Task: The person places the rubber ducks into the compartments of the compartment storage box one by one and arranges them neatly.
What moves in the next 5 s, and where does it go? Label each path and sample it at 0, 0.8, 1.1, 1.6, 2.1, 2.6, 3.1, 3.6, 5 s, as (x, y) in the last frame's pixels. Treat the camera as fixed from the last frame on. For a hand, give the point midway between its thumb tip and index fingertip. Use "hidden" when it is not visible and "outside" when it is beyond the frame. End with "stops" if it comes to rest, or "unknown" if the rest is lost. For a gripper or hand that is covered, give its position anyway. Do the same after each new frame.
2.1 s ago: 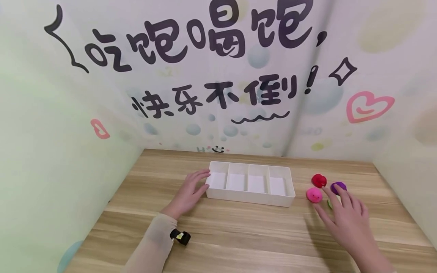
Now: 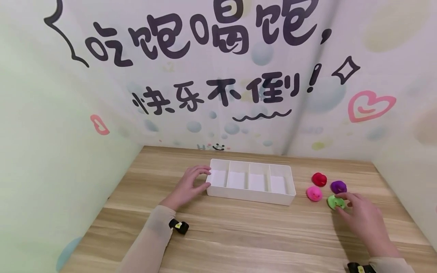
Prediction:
green rubber duck: (337, 202) (336, 200) (331, 195) (322, 189) (310, 184) (300, 179) (283, 177) (262, 177) (235, 175)
right hand: (335, 203) (333, 199) (329, 194) (318, 188) (307, 185) (297, 179) (280, 177) (260, 176) (233, 175)

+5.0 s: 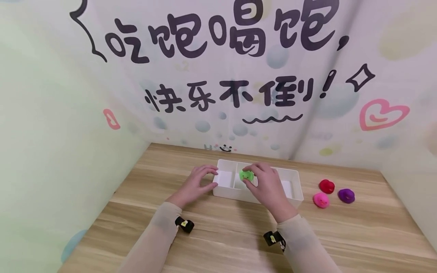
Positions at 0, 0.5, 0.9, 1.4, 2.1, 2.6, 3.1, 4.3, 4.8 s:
green rubber duck: (247, 176) (239, 175) (234, 175) (230, 175) (226, 177) (225, 180) stops
right hand: (242, 176) (235, 175) (230, 176) (225, 175) (223, 177) (222, 180) (221, 181) (247, 173) (270, 181)

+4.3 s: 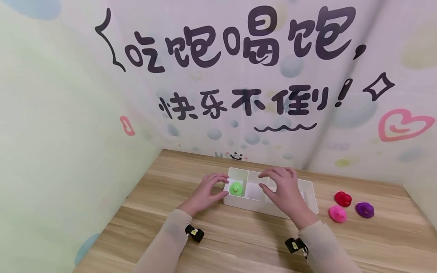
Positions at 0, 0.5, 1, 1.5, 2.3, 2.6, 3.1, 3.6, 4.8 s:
pink rubber duck: (337, 214) (337, 214) (337, 214) (337, 214) (337, 214) (339, 213) (339, 213) (340, 213) (335, 201)
right hand: (259, 181) (282, 190) (303, 194) (326, 198) (337, 211) (338, 213) (339, 214) (338, 214) (333, 201)

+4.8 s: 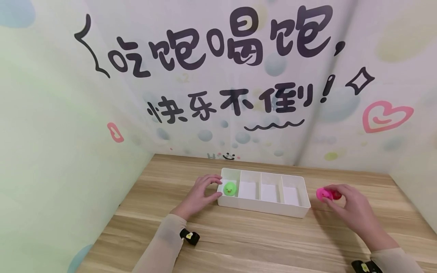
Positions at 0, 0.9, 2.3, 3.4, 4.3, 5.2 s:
pink rubber duck: (324, 195) (308, 187) (274, 186) (257, 184) (251, 185) (249, 190)
right hand: (323, 195) (306, 189) (272, 187) (256, 185) (248, 186) (246, 190)

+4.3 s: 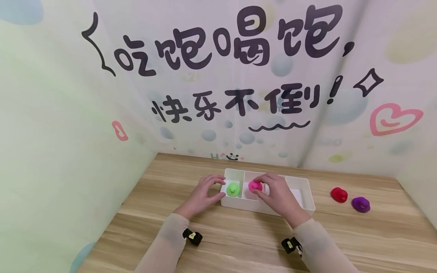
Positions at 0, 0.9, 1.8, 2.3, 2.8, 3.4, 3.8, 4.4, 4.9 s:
right hand: (252, 187) (250, 191) (250, 192) (251, 188) (269, 186) (304, 192) (323, 196) (345, 201) (357, 201)

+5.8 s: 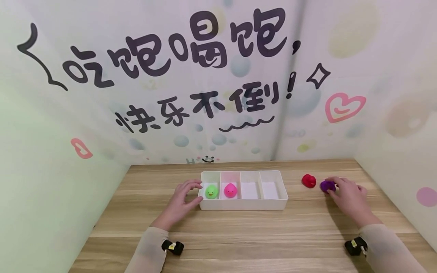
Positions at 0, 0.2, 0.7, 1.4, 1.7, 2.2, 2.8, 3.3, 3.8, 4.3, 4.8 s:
purple rubber duck: (328, 186) (328, 186) (324, 183) (302, 174) (292, 173) (281, 172) (264, 175) (253, 180) (251, 185) (249, 189) (249, 190)
right hand: (325, 186) (326, 186) (321, 183) (299, 174) (290, 173) (278, 173) (262, 175) (250, 180) (250, 186) (249, 190) (248, 191)

